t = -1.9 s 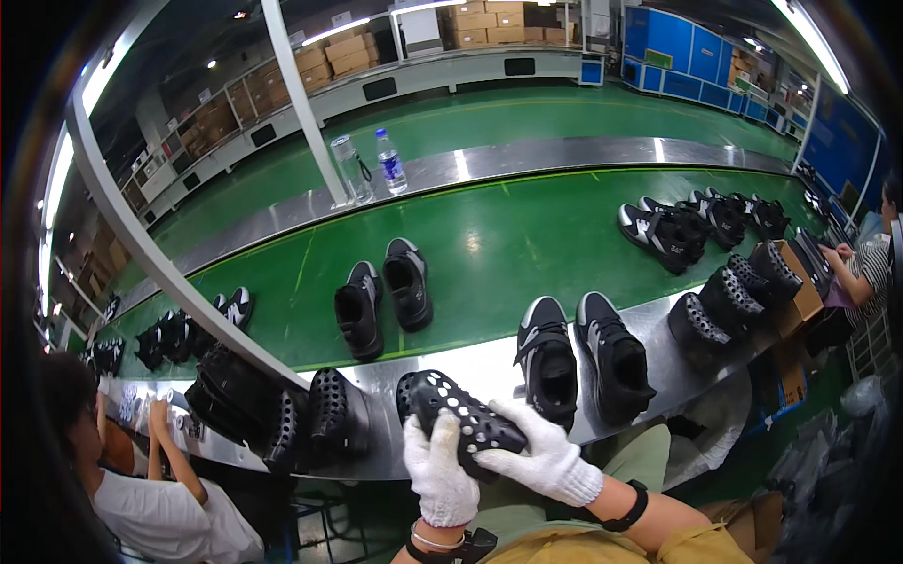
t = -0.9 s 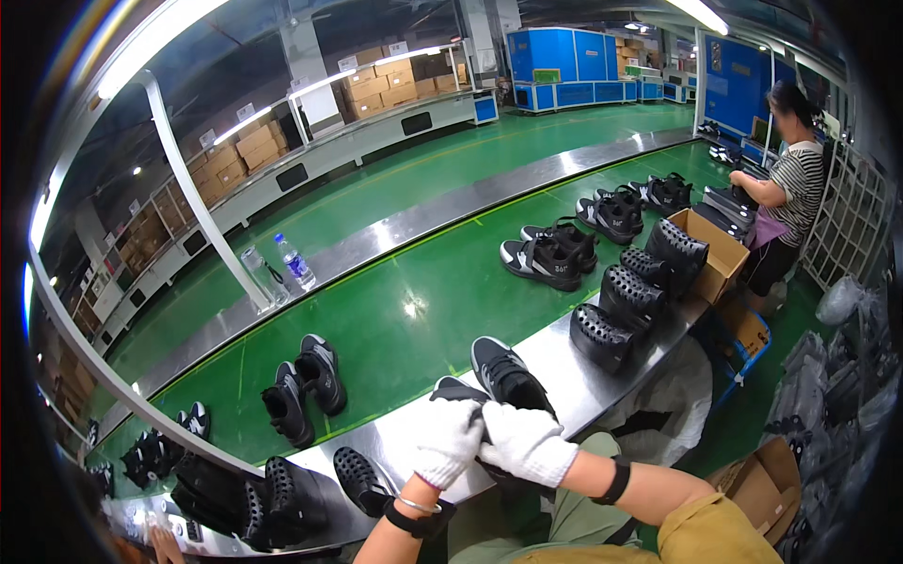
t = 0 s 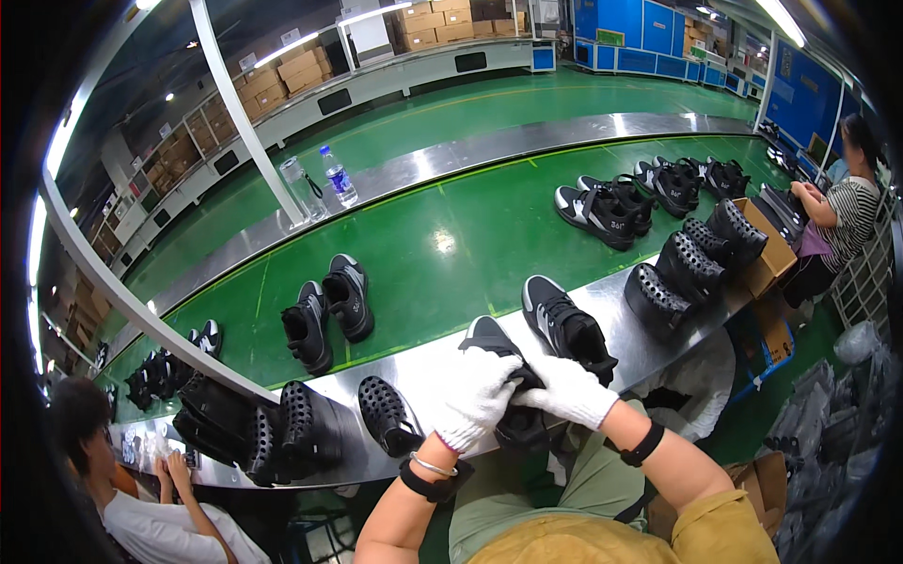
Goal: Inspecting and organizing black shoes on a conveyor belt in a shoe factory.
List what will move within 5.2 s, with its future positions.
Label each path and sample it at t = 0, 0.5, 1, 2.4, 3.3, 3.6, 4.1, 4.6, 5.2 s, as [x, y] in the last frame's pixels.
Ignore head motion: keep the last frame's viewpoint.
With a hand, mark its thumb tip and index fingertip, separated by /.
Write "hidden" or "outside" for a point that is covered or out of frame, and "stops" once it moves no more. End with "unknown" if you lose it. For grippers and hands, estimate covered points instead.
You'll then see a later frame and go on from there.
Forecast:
black and gray sneaker: [505, 381] [495, 376] [492, 383] [496, 377] [381, 291] stops
black and gray sneaker: [569, 331] [569, 331] [569, 331] [559, 333] [426, 263] stops
black and gray sneaker: [593, 219] [593, 219] [593, 219] [593, 219] [593, 219] [576, 226] [559, 232] [482, 336] [508, 373]
black and gray sneaker: [618, 203] [618, 203] [618, 203] [618, 203] [618, 203] [595, 204] [581, 208] [521, 304] [569, 360]
left hand: [516, 383]/[519, 368] [506, 392]/[511, 376] [510, 398]/[509, 372] [507, 397]/[476, 369] [475, 432]/[459, 416] [484, 439]/[471, 424] [481, 439]/[471, 425] [478, 416]/[450, 399] [498, 408]/[477, 384]
right hand: [516, 397]/[524, 369] [498, 379]/[514, 348] [516, 373]/[512, 362] [579, 410]/[583, 362] [514, 238]/[517, 239] [609, 235]/[615, 229] [573, 250]/[584, 237] [507, 354]/[521, 348] [686, 312]/[683, 299]

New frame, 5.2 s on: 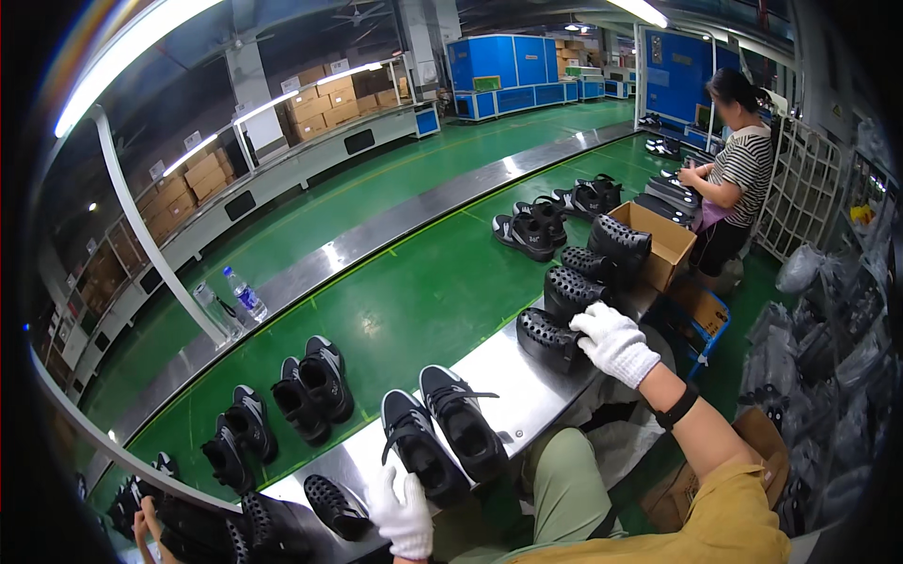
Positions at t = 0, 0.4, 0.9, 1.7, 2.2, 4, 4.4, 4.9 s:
black and gray sneaker: [420, 447] [410, 434] [401, 437] stops
black perforated shoe insert: [546, 331] [543, 327] [447, 409] [487, 381] [513, 440] hidden hidden hidden
left hand: [421, 480]/[396, 463] [493, 470]/[471, 447] [457, 438]/[416, 382] [424, 398]/[419, 375] [449, 407]/[444, 408] [465, 431]/[442, 416] [471, 438]/[448, 413] [483, 450]/[444, 410]
right hand: [579, 340]/[572, 329] [570, 344]/[558, 339] [528, 435]/[506, 425] [509, 413]/[511, 376] [528, 450]/[536, 412] [473, 428]/[480, 416] [481, 423]/[480, 406] [497, 432]/[497, 422]

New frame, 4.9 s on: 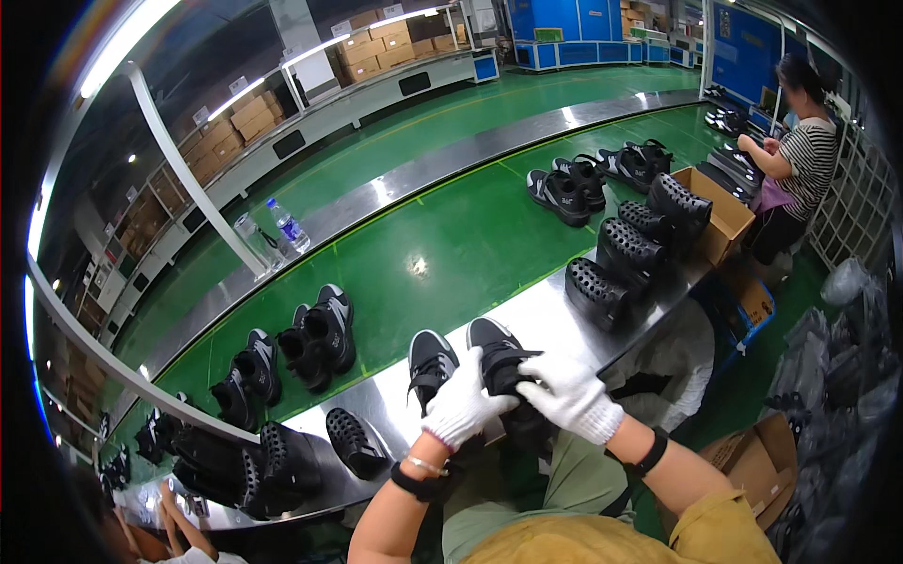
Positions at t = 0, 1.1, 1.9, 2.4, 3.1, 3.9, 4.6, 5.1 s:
black and gray sneaker: [433, 372] [433, 372] [433, 372] [433, 372] [433, 372] [440, 397] [441, 398] [450, 401]
black and gray sneaker: [508, 374] [499, 375] [505, 354] [522, 336] stops
black perforated shoe insert: [356, 440] [356, 440] [356, 440] [358, 438] [319, 459] [527, 415] hidden hidden
left hand: [512, 401]/[478, 353] [472, 393]/[477, 377] [458, 420]/[446, 395] [389, 465]/[337, 434] [312, 462]/[309, 441] [447, 421]/[441, 393] [460, 393]/[459, 382] [466, 425]/[438, 407]
right hand: [529, 384]/[531, 373] [514, 409]/[515, 405] [522, 420]/[523, 391] [389, 476]/[375, 450] [361, 497]/[345, 471] [550, 421]/[557, 394] [455, 431]/[474, 392] [475, 419]/[482, 394]

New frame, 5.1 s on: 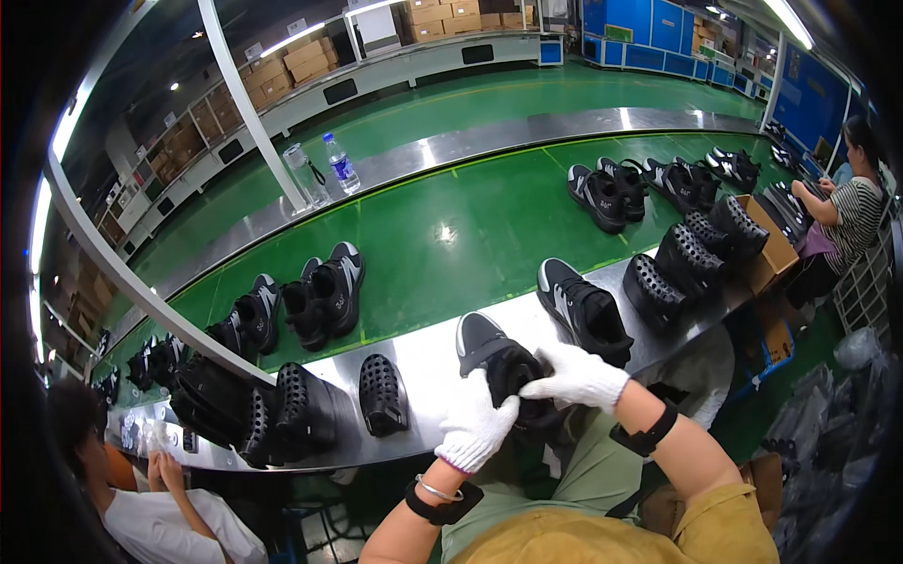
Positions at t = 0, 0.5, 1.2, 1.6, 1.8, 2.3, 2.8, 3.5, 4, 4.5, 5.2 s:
black and gray sneaker: [505, 369] [508, 377] [497, 384] [496, 391] [494, 391] [497, 390] [504, 343] [403, 259] [394, 268] stops
black and gray sneaker: [584, 313] [584, 313] [584, 313] [584, 313] [584, 313] [584, 313] [582, 313] [434, 234] [429, 248] stops
black and gray sneaker: [595, 197] [595, 197] [595, 197] [595, 197] [595, 197] [595, 197] [595, 197] [595, 197] [576, 205] [509, 281] [498, 341]
black and gray sneaker: [624, 188] [624, 188] [624, 188] [624, 188] [624, 188] [624, 188] [624, 188] [624, 188] [600, 183] [560, 246] [571, 334]
left hand: [513, 397]/[486, 374] [513, 384]/[494, 363] [520, 409]/[506, 375] [477, 419]/[453, 394] [475, 419]/[467, 397] [490, 428]/[463, 401] [505, 352]/[481, 332] [471, 417]/[461, 405] [475, 425]/[468, 411] [472, 409]/[460, 396] [542, 410]/[527, 381]
right hand: [525, 392]/[531, 369] [535, 374]/[539, 375] [528, 371]/[519, 361] [527, 379]/[513, 368] [529, 378]/[515, 369] [530, 402]/[519, 377] [572, 399]/[575, 346] [442, 265]/[448, 249] [595, 227]/[603, 212] [530, 297]/[541, 296] [674, 308]/[664, 298]

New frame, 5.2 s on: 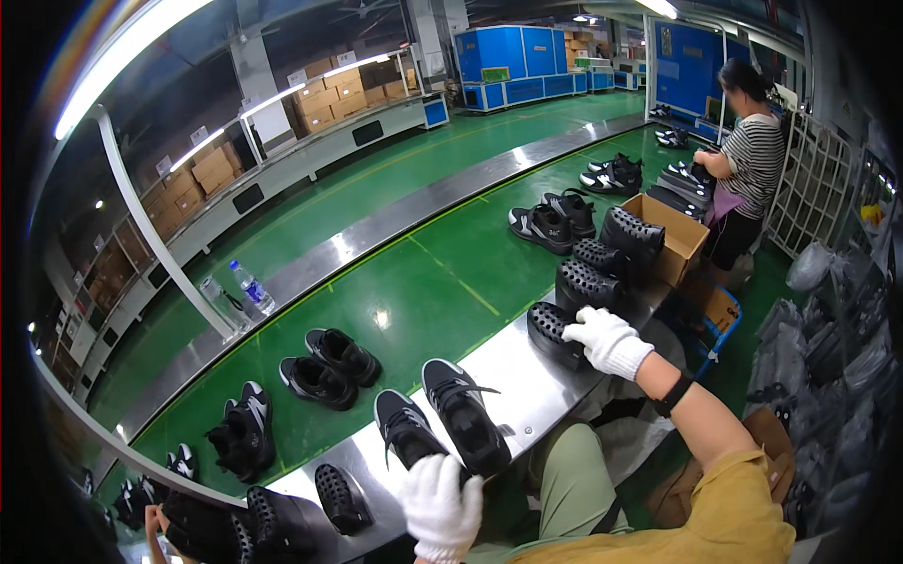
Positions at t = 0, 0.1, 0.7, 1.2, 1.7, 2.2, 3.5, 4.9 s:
black and gray sneaker: [466, 416] [466, 416] [466, 416] [466, 416] [459, 411] [471, 416] [461, 431] [457, 398]
black perforated shoe insert: [556, 327] [556, 327] [508, 389] [468, 455] [527, 442] hidden hidden hidden
left hand: [473, 483]/[447, 462] [495, 474]/[471, 447] [466, 457]/[415, 409] [430, 443]/[421, 428] [462, 410]/[454, 407] [478, 409]/[474, 402] [443, 451]/[439, 436] [363, 524]/[330, 502]
right hand: [584, 341]/[571, 335] [580, 344]/[567, 338] [555, 407]/[547, 396] [487, 479]/[485, 439] [540, 456]/[539, 428] [487, 434]/[490, 411] [483, 445]/[485, 445] [360, 524]/[358, 503]

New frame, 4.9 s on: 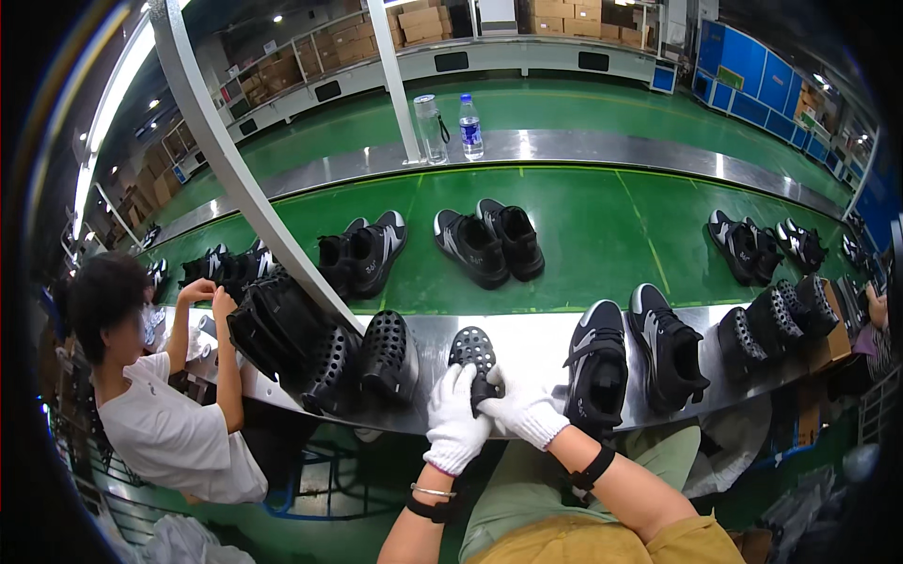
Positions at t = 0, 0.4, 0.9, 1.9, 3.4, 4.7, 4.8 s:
black and gray sneaker: [597, 367] [597, 367] [600, 365] [605, 368] [593, 379] [632, 335] [625, 327]
black and gray sneaker: [666, 348] [666, 348] [666, 348] [666, 348] [666, 348] [679, 328] [667, 309]
black perforated shoe insert: [473, 362] [465, 384] [677, 368] hidden hidden hidden hidden
left hand: [483, 406]/[469, 367] [442, 373]/[446, 363] [583, 405]/[585, 378] [607, 385]/[593, 357] [578, 408]/[575, 378] [636, 355]/[616, 329] [609, 374]/[591, 354]
right hand: [481, 404]/[492, 382] [493, 440]/[505, 396] [678, 401]/[694, 367] [632, 396]/[644, 376] [619, 373]/[611, 367] [642, 408]/[651, 378] [639, 377]/[646, 359]

